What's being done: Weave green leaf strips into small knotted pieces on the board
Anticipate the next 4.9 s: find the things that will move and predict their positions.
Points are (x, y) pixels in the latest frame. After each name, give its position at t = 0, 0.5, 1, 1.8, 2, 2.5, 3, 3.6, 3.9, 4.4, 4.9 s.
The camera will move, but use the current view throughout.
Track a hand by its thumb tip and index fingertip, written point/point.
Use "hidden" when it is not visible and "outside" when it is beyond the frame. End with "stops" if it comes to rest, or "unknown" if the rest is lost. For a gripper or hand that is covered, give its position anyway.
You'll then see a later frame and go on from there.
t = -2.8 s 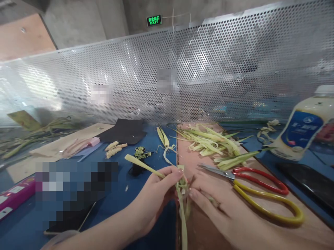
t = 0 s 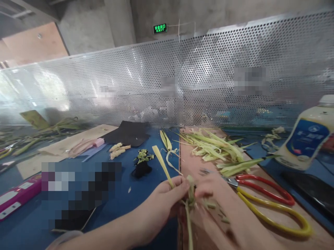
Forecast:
knotted green leaf strip piece: (190, 194) (190, 187) (188, 182) (194, 192) (194, 192) (194, 189) (202, 190) (201, 190) (202, 196) (199, 206) (195, 207)
left hand: (192, 182)/(190, 195) (189, 180)/(188, 182) (186, 173)/(179, 182) (188, 189)/(184, 197) (186, 182)/(182, 196) (185, 179)/(184, 183) (188, 198)/(203, 189) (194, 197)/(196, 188) (200, 197)/(195, 197) (196, 189)/(199, 206) (198, 192)/(205, 203)
right hand: (199, 211)/(192, 200) (196, 188)/(189, 181) (192, 187)/(192, 187) (193, 198)/(196, 202) (192, 195)/(196, 199) (198, 186)/(196, 193) (202, 188)/(198, 187) (202, 184)/(204, 196) (203, 188)/(210, 204) (199, 194)/(198, 196) (195, 197)/(192, 194)

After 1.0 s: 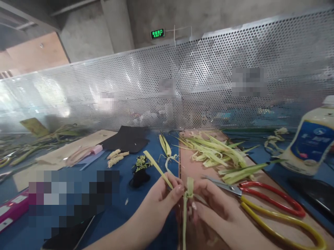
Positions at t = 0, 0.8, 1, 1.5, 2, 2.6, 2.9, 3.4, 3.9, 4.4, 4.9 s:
knotted green leaf strip piece: (187, 194) (194, 206) (194, 206) (194, 203) (201, 205) (201, 203) (202, 211) (199, 223) (194, 224) (194, 221) (193, 232)
left hand: (184, 185)/(178, 194) (187, 202)/(183, 212) (185, 195)/(181, 210) (183, 191)/(183, 195) (187, 215)/(202, 205) (194, 212)/(196, 201) (200, 212)/(195, 211) (195, 204)/(200, 222) (197, 207)/(206, 219) (197, 208)/(198, 227) (204, 232)/(203, 247)
right hand: (191, 201)/(192, 200) (192, 216)/(196, 218) (192, 211)/(197, 214) (197, 200)/(196, 207) (202, 202)/(198, 200) (202, 197)/(204, 210) (203, 202)/(211, 220) (198, 209)/(198, 211) (194, 212)/(191, 208) (204, 222)/(201, 237) (204, 221)/(205, 241)

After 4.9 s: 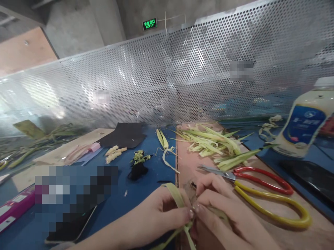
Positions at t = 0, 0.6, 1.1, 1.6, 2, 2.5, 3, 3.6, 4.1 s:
knotted green leaf strip piece: (187, 214) (181, 197) (183, 203) (184, 207) (181, 195) (183, 198) (184, 202) (186, 198) (187, 200)
left hand: (196, 213)/(196, 226) (184, 184)/(183, 200) (189, 195)/(188, 207) (190, 198)/(188, 212) (180, 178)/(183, 198) (179, 177)/(183, 201) (181, 183)/(184, 199) (201, 229)/(207, 215) (199, 232)/(201, 237)
right hand: (197, 204)/(198, 221) (207, 198)/(204, 200) (200, 198)/(195, 202) (202, 197)/(198, 200) (195, 208)/(196, 210) (203, 214)/(201, 229) (199, 212)/(188, 202) (205, 219)/(187, 213) (207, 214)/(193, 224)

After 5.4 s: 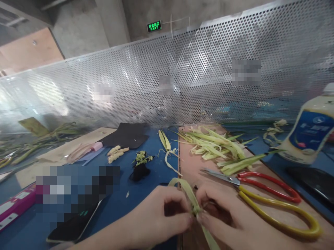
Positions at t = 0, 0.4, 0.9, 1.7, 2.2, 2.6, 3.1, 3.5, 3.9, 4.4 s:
knotted green leaf strip piece: (195, 208) (195, 197) (195, 193) (194, 194) (196, 195) (198, 196) (198, 195) (198, 199) (194, 201) (197, 204)
left hand: (195, 223)/(191, 229) (192, 203)/(195, 217) (199, 217)/(190, 205) (196, 204)/(185, 201) (195, 203)/(183, 200) (194, 202)/(186, 194) (201, 205)/(196, 194) (199, 209)/(196, 194) (208, 214)/(202, 192) (187, 188)/(197, 189)
right hand: (201, 213)/(200, 219) (199, 194)/(201, 203) (198, 191)/(200, 198) (198, 200)/(195, 197) (189, 225)/(187, 184) (195, 199)/(190, 193) (198, 193)/(190, 186) (199, 187)/(196, 196) (195, 194)/(184, 191) (198, 193)/(195, 195)

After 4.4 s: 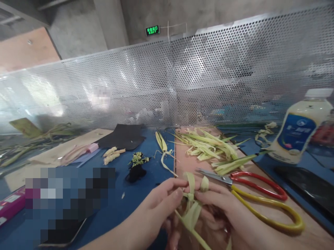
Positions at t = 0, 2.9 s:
knotted green leaf strip piece: (190, 203) (191, 226)
left hand: (181, 187)/(191, 188) (195, 223)/(198, 237)
right hand: (191, 191)/(189, 194) (199, 215)/(178, 213)

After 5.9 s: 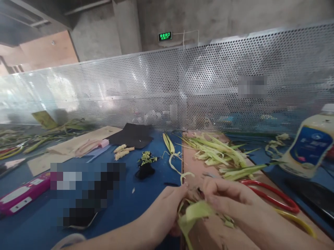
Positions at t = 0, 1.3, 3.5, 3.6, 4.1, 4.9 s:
knotted green leaf strip piece: (192, 212) (194, 220) (197, 225) (196, 226) (193, 221) (188, 219)
left hand: (192, 180)/(196, 214) (194, 188)/(200, 221) (193, 185)/(207, 214) (191, 182)/(207, 212) (189, 175)/(200, 204) (200, 186)/(197, 210)

